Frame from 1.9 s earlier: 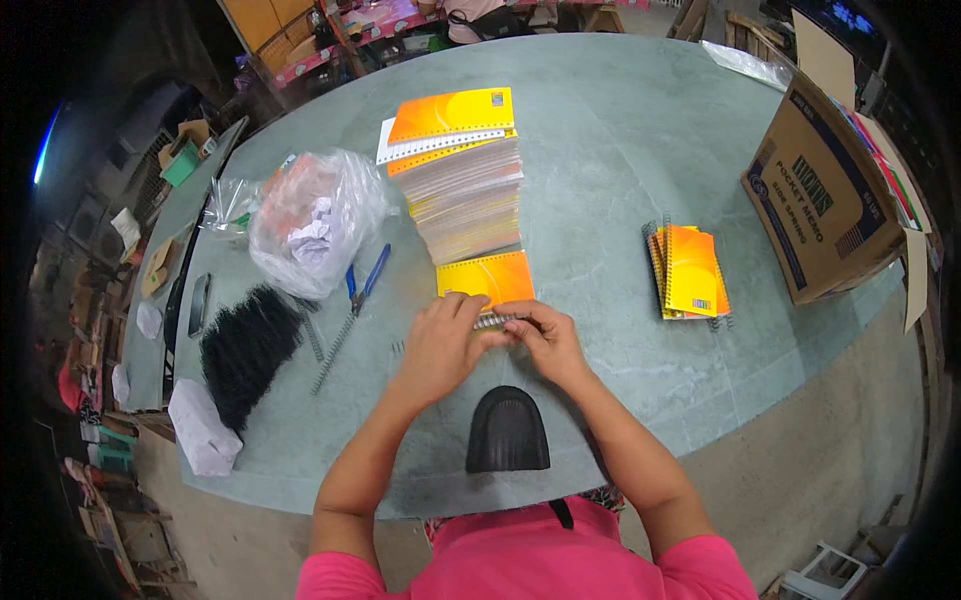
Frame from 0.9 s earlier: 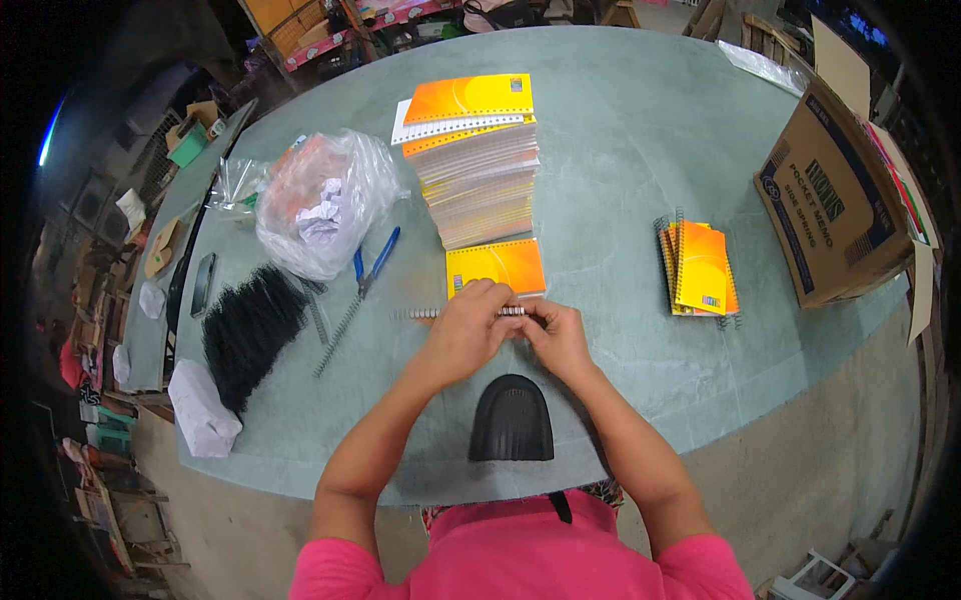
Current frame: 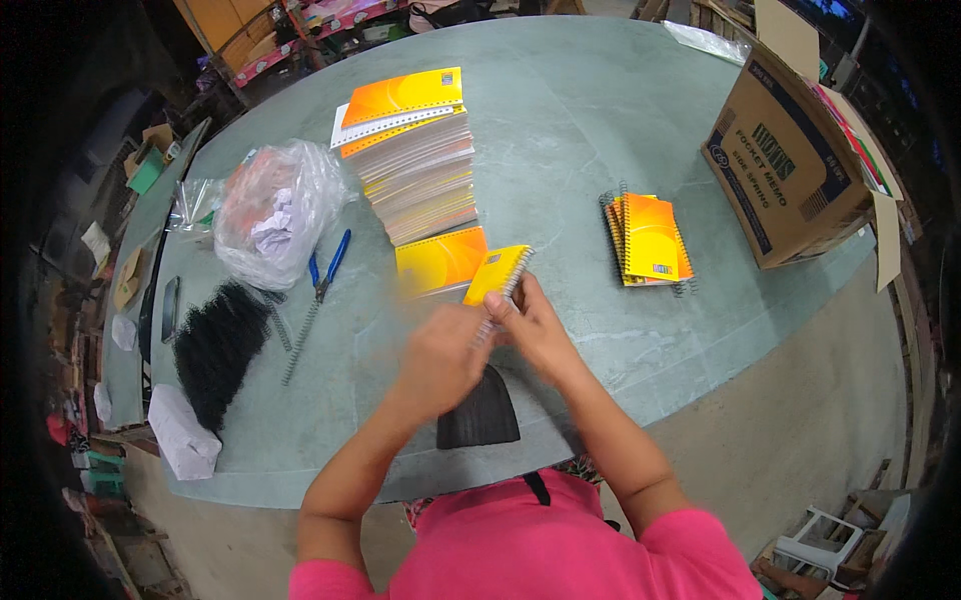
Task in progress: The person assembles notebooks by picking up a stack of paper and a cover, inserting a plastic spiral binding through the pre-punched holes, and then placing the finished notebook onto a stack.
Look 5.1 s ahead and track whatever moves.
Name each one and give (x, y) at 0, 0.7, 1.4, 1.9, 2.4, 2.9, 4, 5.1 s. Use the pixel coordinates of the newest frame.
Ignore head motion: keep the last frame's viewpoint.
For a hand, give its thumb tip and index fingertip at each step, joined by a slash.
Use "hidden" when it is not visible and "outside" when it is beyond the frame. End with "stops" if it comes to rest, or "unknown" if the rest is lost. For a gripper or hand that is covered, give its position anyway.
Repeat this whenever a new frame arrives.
yellow-orange spiral notebook: (499, 277) (647, 230) stops
left hand: (492, 336)/(486, 306) (461, 336)/(460, 322) (468, 336)/(467, 326) (470, 340)/(471, 329) (469, 338)/(468, 331) (474, 339)/(475, 331) (475, 339)/(477, 330) (449, 336)/(447, 327)
right hand: (492, 291)/(497, 272) (661, 243)/(671, 217) (418, 190)/(407, 179) (276, 14)/(282, 2) outside outside outside (444, 154)/(444, 143)

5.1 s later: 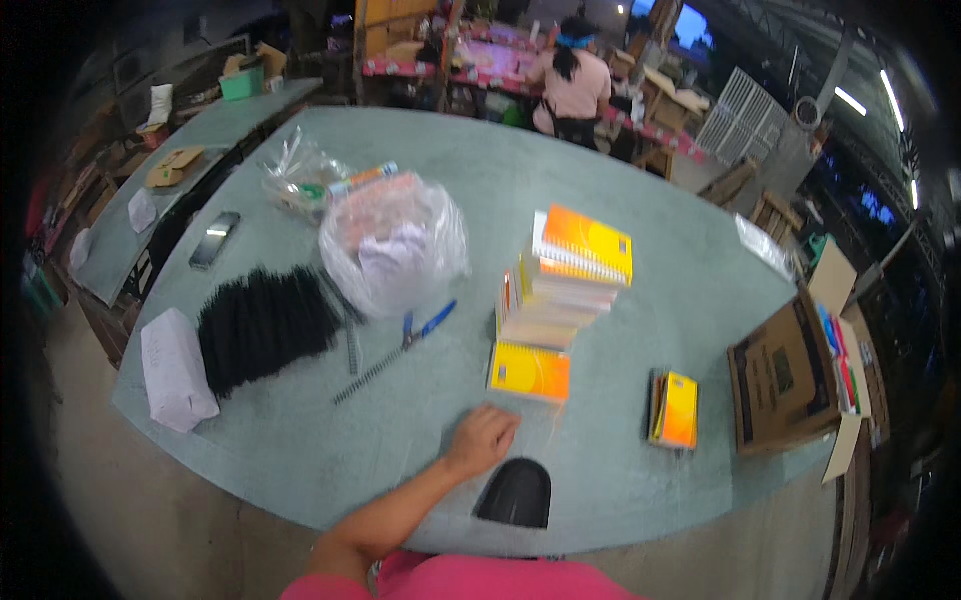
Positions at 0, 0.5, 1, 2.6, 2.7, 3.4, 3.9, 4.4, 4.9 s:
yellow-orange notebook: (529, 372) (530, 370) (550, 420) (548, 424) (549, 425) (548, 426) (546, 422) (532, 416) (534, 408)
black rounded rubber pad: (515, 493) (515, 493) (515, 493) (515, 493) (515, 493) (515, 493) (515, 493) (515, 493) (506, 443)
black plastic spiral coil: (369, 375) (369, 375) (369, 375) (449, 438) (454, 432) (471, 421) (461, 419) (470, 411) (469, 388)
left hand: (511, 431)/(513, 423) (510, 389)/(517, 366) (479, 430)/(477, 416) (462, 416)/(467, 408) (466, 416)/(470, 407) (497, 416)/(489, 409) (476, 417)/(476, 406) (480, 418)/(483, 401) (496, 440)/(502, 412)
right hand: (619, 316)/(617, 305) outside (568, 398)/(560, 391) (525, 423)/(527, 412) (524, 422)/(525, 412) (516, 425)/(518, 417) (499, 422)/(507, 408) (537, 421)/(541, 412) (544, 414)/(542, 403)

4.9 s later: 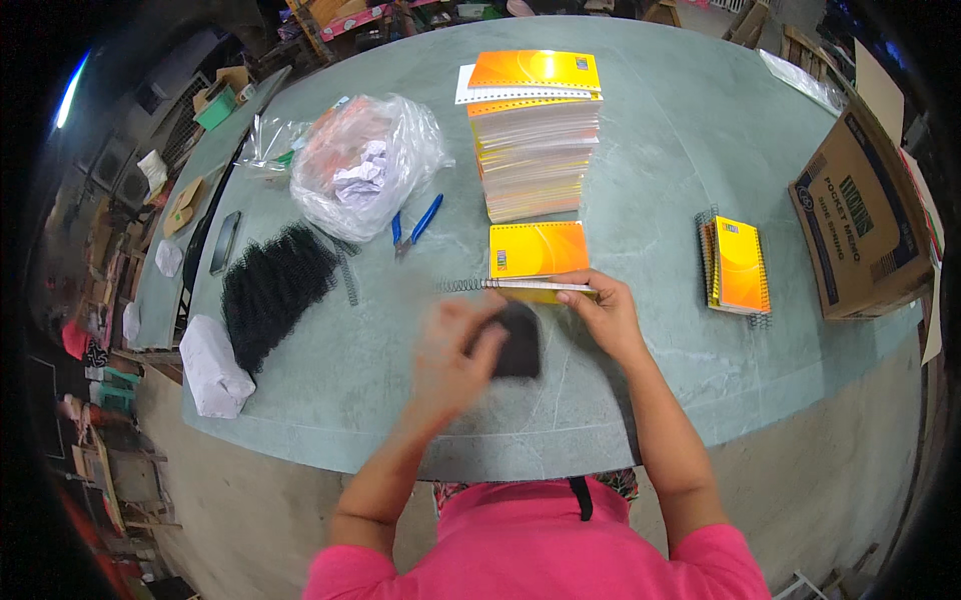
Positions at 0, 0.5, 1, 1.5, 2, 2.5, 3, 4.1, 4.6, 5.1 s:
yellow-orange notebook: (542, 289) (541, 293) (538, 293) (534, 292) (540, 293) (531, 297) (536, 284) (531, 290) (690, 211) (736, 259)
black rounded rubber pad: (505, 339) (484, 320) (511, 339) (519, 331) (535, 321) (549, 380) (559, 406) stops
black plastic spiral coil: (459, 285) (463, 285) (473, 275) (476, 273) (494, 284) (512, 295) (531, 282) hidden (682, 219) (761, 264)
left hand: (498, 338)/(493, 302) (471, 296)/(470, 265) (502, 306)/(502, 280) (516, 302)/(515, 274) (531, 291)/(532, 266) (556, 365)/(549, 334) (526, 295)/(532, 274) (568, 304)/(571, 286) (521, 253)/(514, 234) (507, 283)/(503, 258)
right hand: (560, 295)/(556, 282) (557, 297)/(553, 287) (550, 300)/(545, 284) (551, 304)/(542, 287) (557, 306)/(542, 288) (549, 313)/(537, 295) (550, 297)/(543, 281) (552, 299)/(549, 284) (701, 266)/(698, 232) (653, 277)/(660, 252)

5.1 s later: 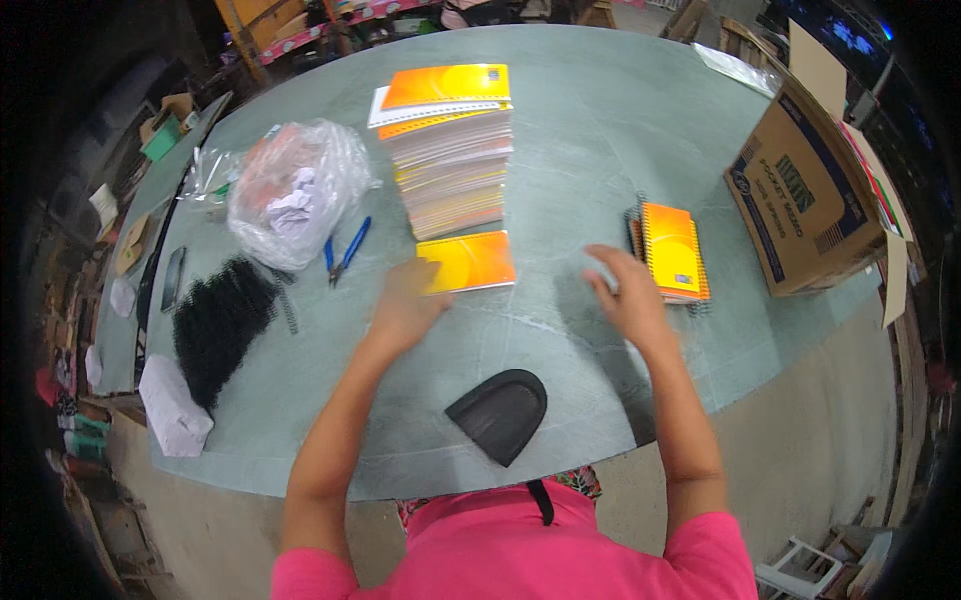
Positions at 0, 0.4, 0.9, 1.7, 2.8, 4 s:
yellow-orange notebook: (467, 261) (465, 268) (468, 271) (501, 311) (485, 297) (483, 307)
black plastic spiral coil: (285, 307) (285, 307) (285, 307) (285, 307) (402, 331) (400, 332)
left hand: (441, 298)/(435, 274) (442, 308)/(442, 286) (459, 309)/(450, 283) (342, 313)/(336, 308) (430, 350)/(414, 299) (424, 345)/(424, 325)
right hand: (585, 279)/(590, 253) (483, 296)/(486, 266) (521, 284)/(521, 255) (506, 313)/(507, 294) (455, 307)/(463, 296) (456, 310)/(447, 296)

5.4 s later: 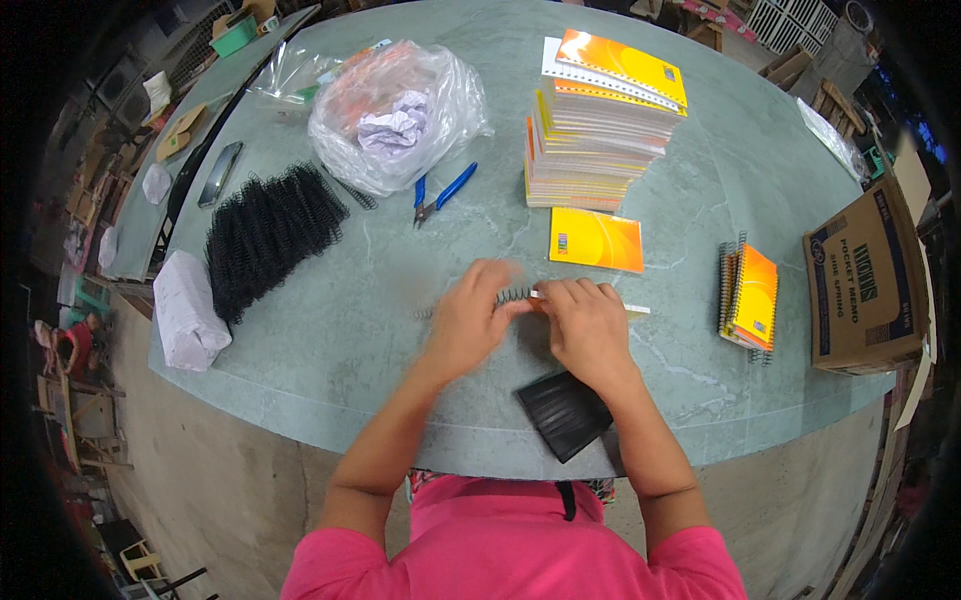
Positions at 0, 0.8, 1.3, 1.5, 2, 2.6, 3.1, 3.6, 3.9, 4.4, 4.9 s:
yellow-orange notebook: (587, 304) (590, 297) (570, 284) (574, 279) (571, 285) (578, 290) (573, 291) (564, 291) (558, 282) (557, 299) (555, 293)
black rounded rubber pad: (566, 412) (566, 412) (581, 406) (563, 389) (533, 308) (551, 288) (571, 314) (587, 306) (560, 413) stops
black plastic spiral coil: (478, 301) (497, 293) (501, 232) (502, 254) (493, 242) (509, 248) (522, 254) (542, 262) (554, 267) (562, 298) (567, 295)
left hand: (520, 301)/(514, 288) (514, 302)/(509, 281) (570, 385)/(582, 355) (560, 378)/(567, 341) (502, 285)/(532, 247) (516, 268)/(528, 229) (542, 292)/(557, 257) (553, 290)/(566, 249) (554, 382)/(569, 353) (544, 305)/(549, 284) (558, 299)/(559, 271)
right hand: (548, 308)/(544, 291) (539, 302)/(540, 282) (595, 294)/(595, 278) (596, 289)/(592, 273) (588, 288)/(581, 274) (585, 296)/(578, 280) (572, 307)/(564, 281) (572, 309)/(560, 280) (566, 300)/(560, 275) (566, 306)/(559, 284) (576, 297)/(573, 281)

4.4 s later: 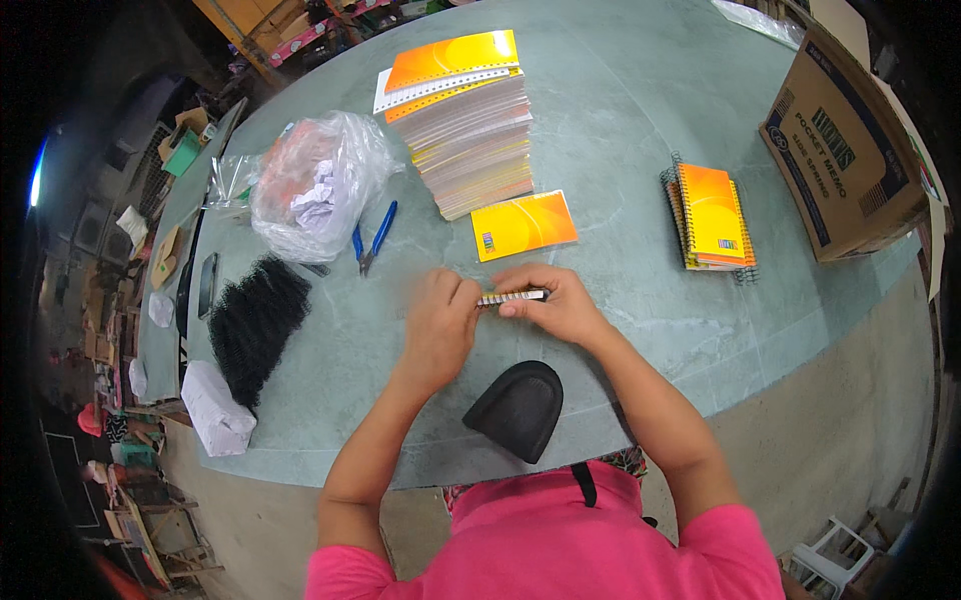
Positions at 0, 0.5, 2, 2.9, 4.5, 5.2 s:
yellow-orange notebook: (495, 298) (487, 294) (482, 287) (713, 210) (682, 214) (682, 214)
yellow-orange notebook: (524, 225) (524, 225) (524, 225) (524, 225) (524, 225) (531, 248)
black plastic spiral coil: (485, 298) (484, 295) (478, 286) (748, 223) hidden hidden
left hand: (483, 309)/(479, 288) (491, 299)/(483, 273) (524, 292)/(523, 272) (541, 346)/(549, 295) outside (525, 313)/(510, 275)
right hand: (508, 302)/(495, 284) (510, 291)/(504, 276) (521, 290)/(515, 281) (719, 192)/(730, 171) (665, 232)/(672, 203) (543, 266)/(558, 218)

